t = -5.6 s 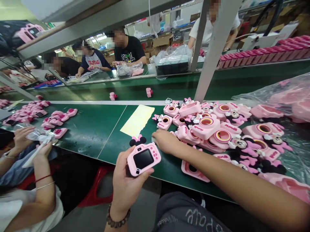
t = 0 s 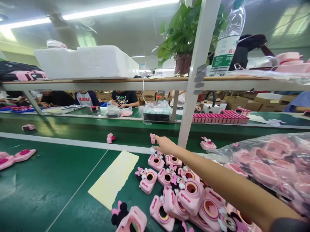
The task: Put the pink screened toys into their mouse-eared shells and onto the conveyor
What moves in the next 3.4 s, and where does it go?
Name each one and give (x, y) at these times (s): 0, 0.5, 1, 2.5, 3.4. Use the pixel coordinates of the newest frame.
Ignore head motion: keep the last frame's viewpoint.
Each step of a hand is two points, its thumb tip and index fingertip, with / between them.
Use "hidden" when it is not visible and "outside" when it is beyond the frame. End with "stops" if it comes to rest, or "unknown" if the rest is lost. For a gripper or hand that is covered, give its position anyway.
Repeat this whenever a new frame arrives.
pink toy camera with screen: (153, 138) (153, 138) (166, 217) outside outside
pink mouse-eared shell: hidden hidden (138, 227) outside outside
right hand: (154, 151)/(152, 141) (151, 142)/(152, 139) (180, 223)/(160, 179) outside outside

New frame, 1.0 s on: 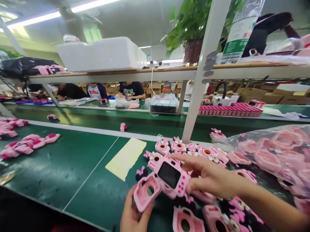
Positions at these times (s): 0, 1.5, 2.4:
pink toy camera with screen: (170, 176) (185, 217) (177, 219)
pink mouse-eared shell: (147, 191) (184, 205) (174, 207)
left hand: (151, 199)/(141, 184) outside/(171, 197) outside/(161, 202)
right hand: (181, 183)/(166, 154) outside/(199, 223) outside/(192, 229)

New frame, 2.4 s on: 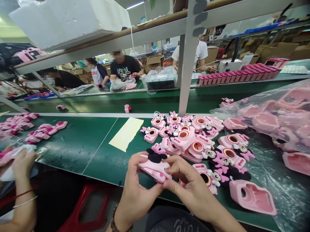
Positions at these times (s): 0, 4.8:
right hand: (164, 181)/(169, 178) (214, 201)/(205, 187)

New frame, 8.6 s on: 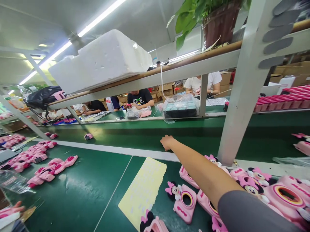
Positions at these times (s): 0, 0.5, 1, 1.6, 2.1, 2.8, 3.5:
pink toy camera with screen: (166, 143) (188, 153) hidden hidden hidden hidden hidden
right hand: (160, 146)/(161, 144) (187, 168)/(176, 139) unknown

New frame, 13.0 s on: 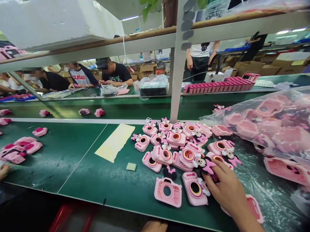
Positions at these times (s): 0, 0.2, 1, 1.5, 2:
pink mouse-eared shell: (162, 155) (162, 155) (164, 154) (163, 154) (158, 148)
left hand: (139, 202)/(137, 198) (147, 203)/(146, 198) (167, 161)/(164, 149) (167, 161)/(160, 144) (160, 154)/(149, 137)
right hand: (206, 171)/(206, 166) (210, 171)/(207, 159) (208, 170)/(206, 156) stops

